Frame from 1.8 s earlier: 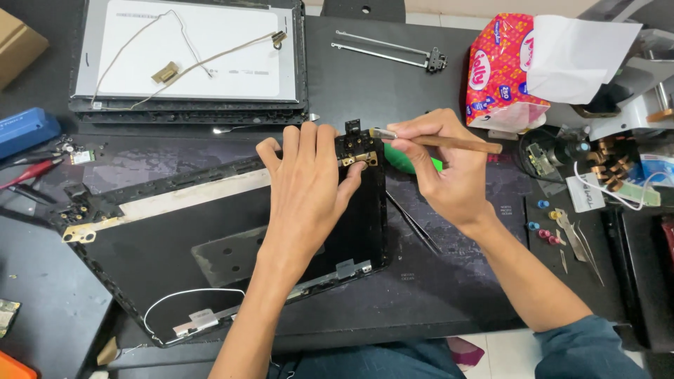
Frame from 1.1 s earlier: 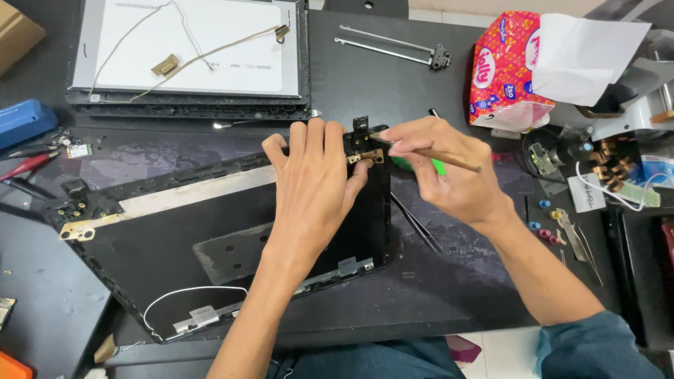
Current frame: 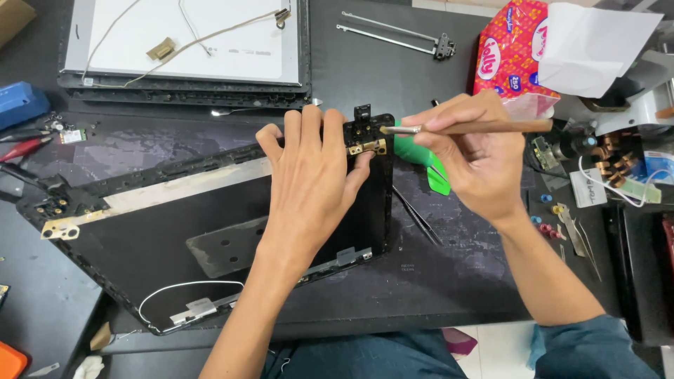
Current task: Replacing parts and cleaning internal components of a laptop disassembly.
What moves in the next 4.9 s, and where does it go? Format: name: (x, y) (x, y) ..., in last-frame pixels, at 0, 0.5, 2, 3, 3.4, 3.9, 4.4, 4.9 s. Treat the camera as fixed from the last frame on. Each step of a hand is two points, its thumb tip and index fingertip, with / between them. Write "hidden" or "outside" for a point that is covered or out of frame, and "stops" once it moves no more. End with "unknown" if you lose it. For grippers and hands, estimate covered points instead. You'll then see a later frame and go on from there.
black laptop lid back cover: (223, 231) (222, 229) (225, 228) (251, 224) (226, 226) (221, 223) (213, 226) (217, 230)
small wooden-handled brush: (467, 127) (412, 138) (414, 158) (504, 140) (456, 166) (421, 197) (420, 179) (437, 172)
left hand: (367, 159)/(341, 127) (367, 162)/(347, 131) (368, 167)/(353, 128) (368, 158)/(339, 120) (372, 163)/(328, 119) (359, 153)/(325, 108) (358, 155)/(327, 110) (358, 159)/(328, 115)
right hand: (424, 137)/(437, 125) (374, 150)/(378, 140) (394, 159)/(391, 155) (456, 151)/(474, 139) (413, 167)/(424, 160) (395, 185)/(401, 182) (394, 167)/(401, 166) (401, 166)/(409, 162)

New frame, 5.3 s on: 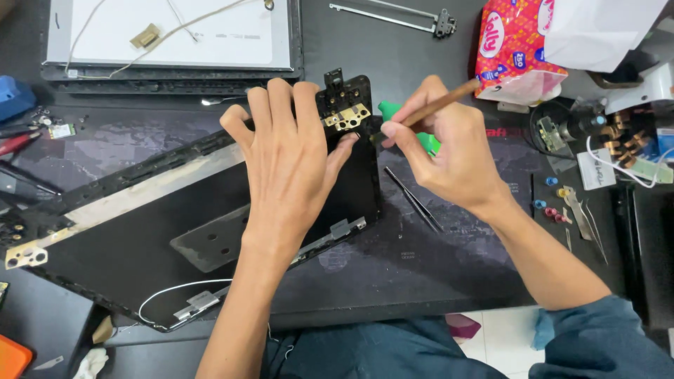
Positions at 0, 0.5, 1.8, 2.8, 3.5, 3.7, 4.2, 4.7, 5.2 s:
black laptop lid back cover: (209, 211) (212, 207) (214, 214) (210, 214) (235, 215) (238, 224) (273, 223) stops
small wooden-handled brush: (427, 111) (430, 163) (420, 152) (421, 133) (423, 163) (415, 156) (429, 172) (401, 166) (383, 162)
left hand: (352, 142)/(314, 93) (349, 135)/(305, 87) (341, 141)/(297, 94) (349, 144)/(314, 98) (329, 141)/(294, 104) (331, 149)/(297, 116) (352, 151)/(319, 121) (355, 203)/(364, 183) (357, 205)/(366, 182)
right hand: (393, 124)/(402, 119) (392, 166)/(398, 164) (385, 158)/(391, 154) (382, 154)/(394, 153) (403, 173)/(406, 167) (397, 172)/(397, 165) (414, 183)/(415, 174) (389, 181)/(393, 173) (381, 184)/(382, 173)

